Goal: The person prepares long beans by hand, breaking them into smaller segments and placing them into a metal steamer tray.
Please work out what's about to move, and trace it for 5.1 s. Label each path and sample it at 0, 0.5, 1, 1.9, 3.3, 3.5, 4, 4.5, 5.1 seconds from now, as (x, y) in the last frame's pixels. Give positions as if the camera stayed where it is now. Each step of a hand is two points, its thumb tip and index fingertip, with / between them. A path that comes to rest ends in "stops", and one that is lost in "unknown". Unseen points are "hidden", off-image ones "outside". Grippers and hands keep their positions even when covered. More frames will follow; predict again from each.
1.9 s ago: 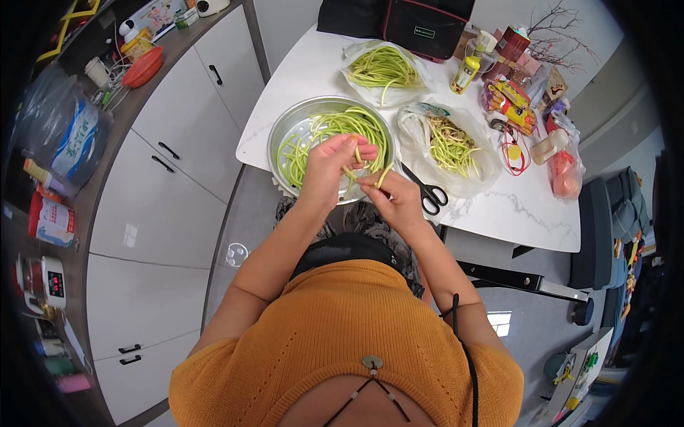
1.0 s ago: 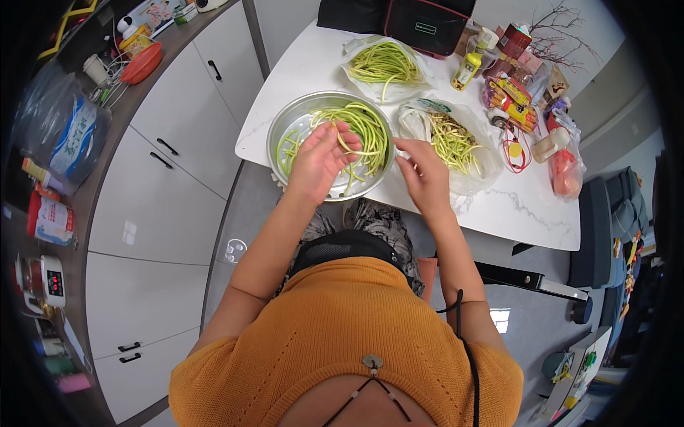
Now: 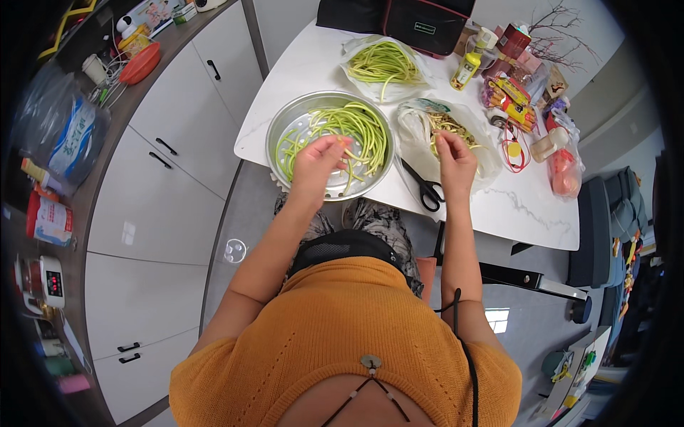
long green bean: (348, 154) (303, 151) hidden hidden hidden hidden hidden hidden hidden
long green bean: hidden hidden hidden (387, 130) (408, 165) (400, 165) (405, 174) (404, 173) (362, 158)
left hand: (340, 143)/(347, 140) (308, 170)/(310, 166) (311, 163)/(312, 157) (348, 156)/(347, 134) (381, 175)/(385, 165) (373, 169)/(379, 159) (388, 181)/(390, 172) (390, 182)/(392, 170) (359, 141)/(366, 142)
right hand: (440, 138)/(438, 131) (426, 142)/(427, 137) (353, 162)/(347, 157) (401, 162)/(405, 142) (419, 175)/(408, 158) (425, 176)/(414, 161) (403, 200)/(400, 168) (410, 180)/(405, 165) (428, 162)/(431, 147)

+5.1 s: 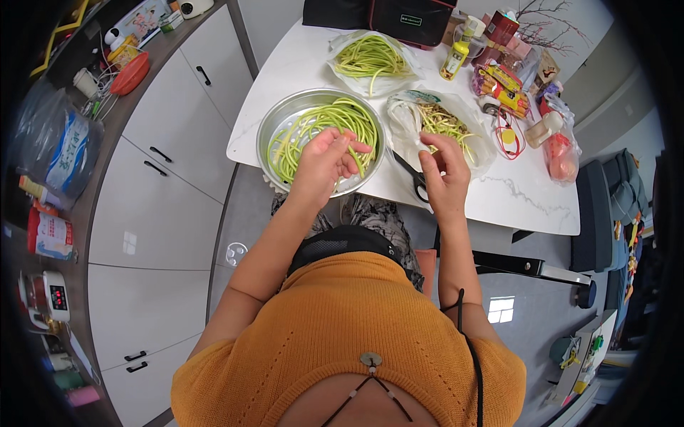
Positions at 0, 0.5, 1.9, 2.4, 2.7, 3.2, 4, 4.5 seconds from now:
black scissors: (415, 177) (415, 177) (415, 177) (420, 177) (425, 177) (459, 189) (467, 181) (456, 178)
long green bean: (353, 153) (338, 135) (365, 155) (369, 153) (367, 156) (383, 133) (420, 117) (419, 120)
left hand: (348, 136)/(356, 137) (355, 141)/(363, 139) (364, 158)/(372, 154) (367, 159)/(372, 154) (367, 158)/(367, 157) (376, 142)/(378, 142) (419, 138)/(418, 134) (419, 141)/(418, 139)
right hand: (419, 153)/(421, 138) (373, 178)/(379, 173) (448, 152)/(452, 144) (425, 193)/(426, 172) (424, 192)/(423, 175) (452, 201)/(444, 181) (459, 193)/(447, 177) (448, 184)/(440, 174)

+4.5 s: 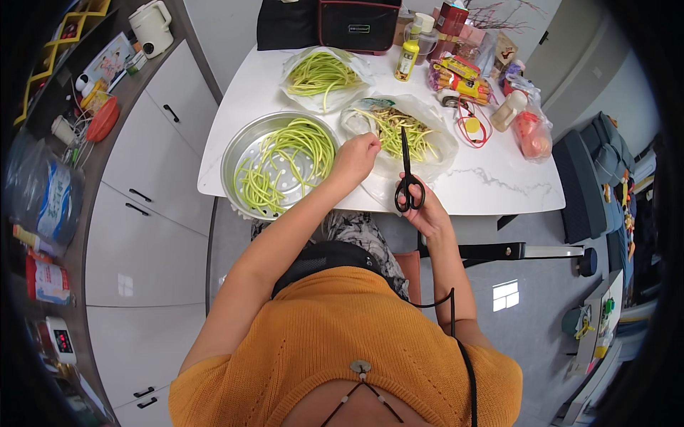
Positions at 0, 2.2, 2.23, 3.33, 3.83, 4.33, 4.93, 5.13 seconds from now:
black scissors: (408, 178) (389, 180) (389, 179) (391, 182) (402, 186) stops
long green bean: hidden hidden hidden (266, 134) (276, 141) (301, 159) (326, 168) (326, 171)
left hand: (377, 147)/(376, 146) (272, 168)/(283, 165) (275, 167)/(286, 163) (270, 141)/(276, 135) (300, 156)/(305, 148) (288, 155)/(297, 151) (308, 171)/(318, 166) (310, 175)/(320, 170)
right hand: (411, 185)/(403, 176) (396, 194)/(399, 170) (397, 195)/(399, 171) (404, 195)/(402, 183) (347, 176)/(347, 172) (338, 185)/(334, 177) (360, 177)/(346, 155) (357, 176)/(345, 158)

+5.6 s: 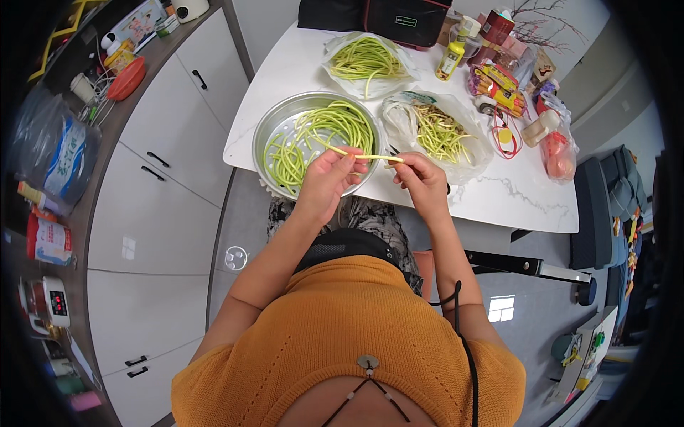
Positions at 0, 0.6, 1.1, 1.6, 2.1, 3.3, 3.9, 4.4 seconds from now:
long green bean: (361, 157) (362, 159) (370, 147) (380, 165) (385, 169) (392, 163) (401, 175) (400, 178)
left hand: (348, 156)/(357, 152) (365, 165)/(377, 161) (356, 165)/(367, 156) (366, 171)/(374, 160) (372, 177)/(378, 165) (378, 169)/(378, 163) (383, 184)/(385, 179) (385, 188)/(386, 184)
right hand: (395, 167)/(391, 162) (406, 168)/(410, 163) (451, 142)/(454, 136) (413, 163)/(407, 150) (405, 172)/(404, 167) (417, 164)/(414, 159) (418, 170)/(413, 163) (420, 165)/(417, 157)

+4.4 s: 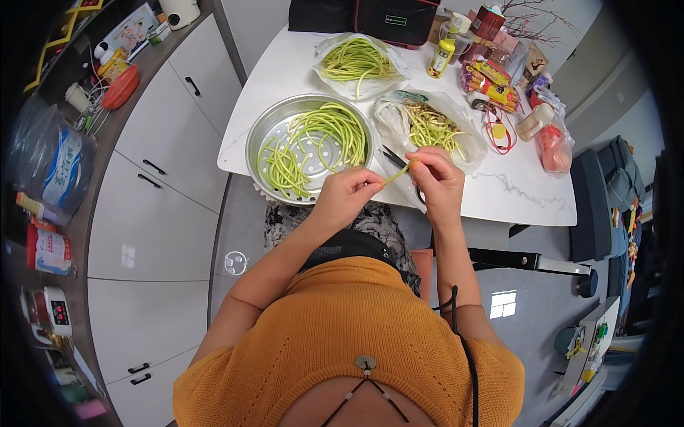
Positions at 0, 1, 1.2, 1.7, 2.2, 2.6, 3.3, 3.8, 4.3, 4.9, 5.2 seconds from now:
long green bean: (392, 177) (389, 177) (386, 176) (377, 187) (374, 190) (373, 192) (327, 150) hidden hidden hidden hidden
long green bean: hidden hidden hidden hidden hidden hidden hidden hidden hidden (330, 144) (352, 115)
left hand: (378, 188)/(379, 184) (386, 183)/(389, 175) (386, 182)/(387, 178) (380, 178)/(384, 176) (376, 177)/(375, 173) (371, 175)/(371, 172) (311, 137)/(313, 136) (283, 140)/(277, 127) (256, 140)/(258, 132) (258, 137)/(262, 129) (301, 146)/(305, 141)
right hand: (412, 163)/(409, 156) (402, 163)/(402, 152) (399, 163)/(398, 152) (398, 167)/(402, 163) (389, 177)/(389, 168) (385, 179)/(386, 169) (423, 168)/(425, 162) (430, 139)/(433, 125) (342, 168)/(345, 161) (342, 155)/(344, 153) (366, 126)/(364, 126)

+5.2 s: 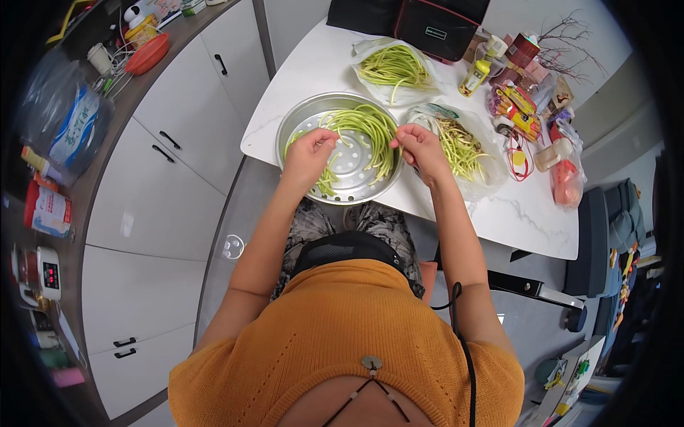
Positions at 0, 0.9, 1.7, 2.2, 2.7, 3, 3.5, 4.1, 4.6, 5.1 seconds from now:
long green bean: (386, 121) (402, 139) (424, 161) (424, 158) (414, 158) (389, 136) (370, 132) (401, 127) (394, 173) (375, 159)
left hand: (332, 143)/(336, 139) (365, 154)/(372, 148) (390, 181)/(391, 177) (387, 182)/(385, 179) (396, 189)/(398, 187) (381, 164)/(386, 162) (371, 155)/(377, 152) (365, 151)/(364, 140) (376, 176)/(383, 169) (376, 167)/(377, 156)
right hand: (399, 133)/(396, 133) (425, 169)/(413, 170) (460, 147)/(454, 142) (458, 155)/(443, 137) (448, 149)/(441, 135) (421, 167)/(422, 142) (417, 172)/(453, 135) (396, 184)/(399, 180) (413, 178)/(414, 173) (440, 158)/(444, 148)

